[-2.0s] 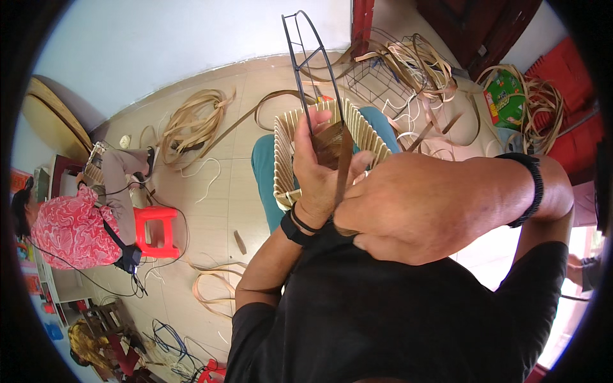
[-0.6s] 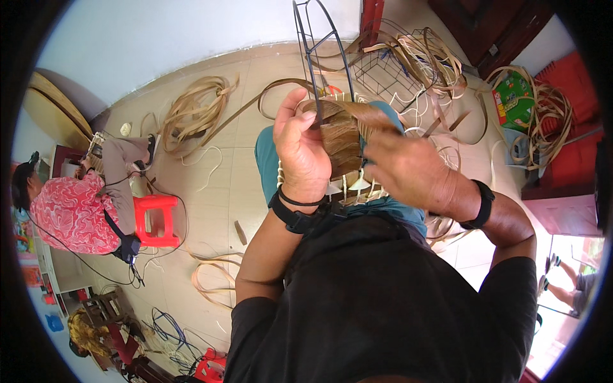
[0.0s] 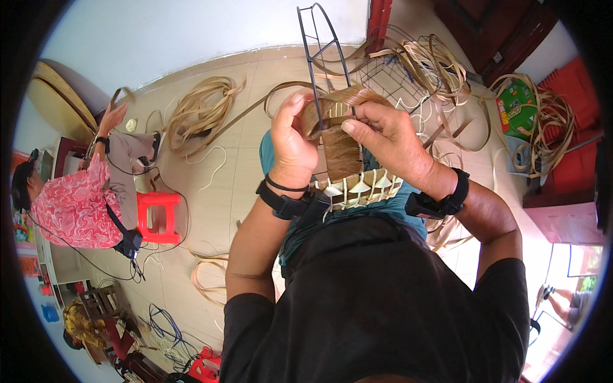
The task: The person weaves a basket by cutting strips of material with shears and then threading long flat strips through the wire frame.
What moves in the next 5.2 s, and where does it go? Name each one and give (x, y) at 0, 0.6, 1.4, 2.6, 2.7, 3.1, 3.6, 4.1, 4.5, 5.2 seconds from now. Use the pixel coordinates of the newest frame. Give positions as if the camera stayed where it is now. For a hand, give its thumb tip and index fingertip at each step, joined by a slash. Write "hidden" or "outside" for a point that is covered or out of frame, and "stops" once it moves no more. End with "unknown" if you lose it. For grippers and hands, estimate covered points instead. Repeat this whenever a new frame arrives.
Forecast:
long flat brown weaving strip: (350, 97) (337, 100) (263, 102) (329, 104) (296, 104) (270, 115) (282, 125) (278, 128) (275, 144) (283, 143)
left hand: (284, 96)/(308, 89) (318, 121)/(315, 91) (159, 123)/(159, 116) (296, 120)/(300, 107) (236, 125)/(241, 116) (161, 284)/(159, 283) (279, 159)/(295, 159) (308, 122)/(318, 121) (313, 133)/(314, 128) (302, 140)/(302, 116)
right hand: (348, 124)/(353, 125) (347, 127)/(347, 125) (345, 131)/(361, 140) (344, 133)/(341, 123) (343, 132)/(340, 121) (340, 130)/(334, 121) (339, 124)/(340, 129) (348, 133)/(343, 127) (344, 134)/(347, 137) (338, 132)/(350, 138)

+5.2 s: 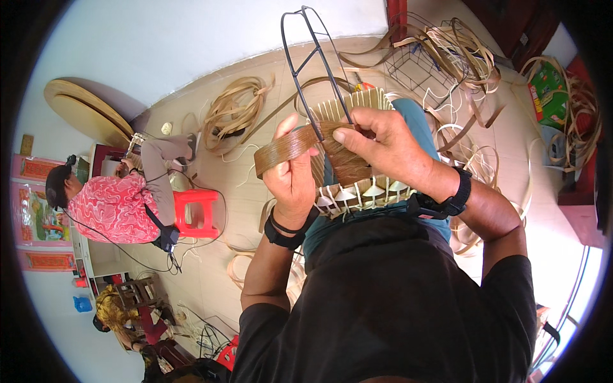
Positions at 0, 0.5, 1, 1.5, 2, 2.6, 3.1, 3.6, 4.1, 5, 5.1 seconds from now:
woven basket with black wire handle frame: (347, 153) (353, 149) (351, 141) (352, 144) (354, 144) (350, 141) (351, 142) (355, 142) (357, 138) (355, 133) (354, 134)
long flat brown weaving strip: (285, 148) (302, 118) (304, 107) (305, 99) (310, 98) (310, 103) (306, 104) (321, 104) (364, 82) (336, 114) (332, 117)
left hand: (303, 145)/(302, 121) (326, 121)/(326, 116) (325, 112)/(326, 111) (329, 109)/(329, 105) (338, 118)/(337, 106) (345, 106)/(354, 108) (340, 104)/(353, 104) (339, 107)/(355, 105) (348, 106)/(363, 108) (343, 118)/(362, 117) (343, 119)/(363, 117)
right hand: (340, 134)/(355, 138) (343, 142)/(350, 136) (353, 98)/(317, 68) (342, 94)/(305, 69) (347, 96)/(314, 78) (357, 109)/(323, 83) (342, 90)/(328, 68) (357, 73)/(346, 54) (412, 42)/(402, 41) (408, 80)/(390, 46) (391, 90)/(371, 58)

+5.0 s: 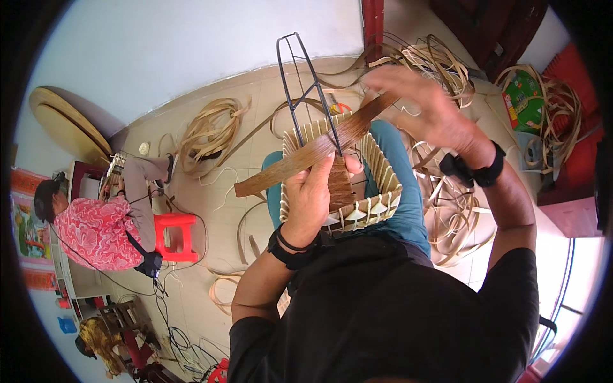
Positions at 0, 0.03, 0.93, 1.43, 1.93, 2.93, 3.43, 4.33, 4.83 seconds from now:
woven basket with black wire handle frame: (339, 165) (338, 166) (338, 174) (337, 180) (342, 177) (336, 174) (330, 189) (334, 176) (322, 176)
long flat brown weaving strip: (321, 146) (317, 150) (312, 124) (328, 141) (358, 131) (363, 141) (318, 179) (368, 138) (312, 162)
left hand: (327, 151)/(346, 149) (328, 151)/(346, 149) (326, 146)/(338, 144) (326, 155)/(339, 152) (328, 147)/(337, 140) (344, 154)/(343, 140) (322, 146)/(303, 123) (340, 144)/(337, 126) (329, 146)/(313, 124)
right hand: (389, 111)/(373, 78) (374, 123)/(356, 92) (458, 100)/(457, 81) (391, 96)/(387, 91) (492, 136)/(491, 122) (390, 154)/(374, 136) (315, 201)/(303, 194) (417, 163)/(411, 155) (343, 222)/(322, 217)

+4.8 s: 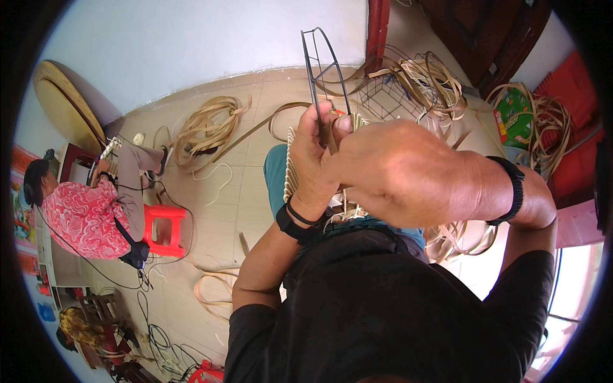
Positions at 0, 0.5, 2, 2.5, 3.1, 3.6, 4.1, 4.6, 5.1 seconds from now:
long flat brown weaving strip: (329, 134) (332, 101) (335, 72) (329, 90) (337, 97) (317, 94) (269, 123) (278, 118) (275, 109)
left hand: (343, 125)/(329, 107) (333, 108)/(327, 93) (289, 84)/(306, 82) (267, 77)/(308, 74) (309, 120)/(315, 91) (258, 99)/(267, 88) (147, 158)/(147, 152) (219, 123)/(216, 92) (180, 132)/(189, 119)
right hand: (359, 185)/(342, 177) (360, 99)/(342, 90) (340, 116)/(353, 127) (341, 123)/(350, 130) (342, 127)/(351, 134) (341, 123)/(352, 132) (333, 126)/(339, 129) (342, 125)/(342, 125) (341, 125)/(348, 135)

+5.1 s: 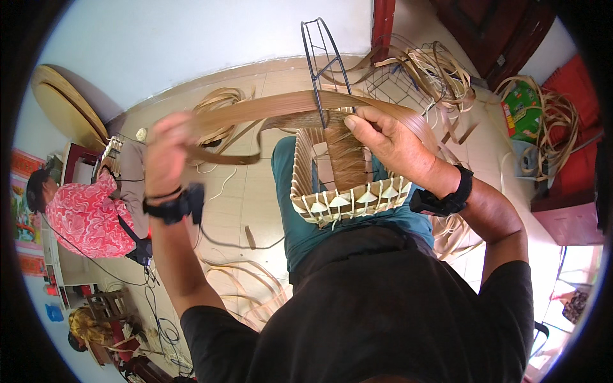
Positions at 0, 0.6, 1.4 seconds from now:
long flat brown weaving strip: (278, 103) (304, 121) (269, 137)
left hand: (177, 132)/(187, 117) (205, 143)/(201, 129) (143, 266)/(140, 261)

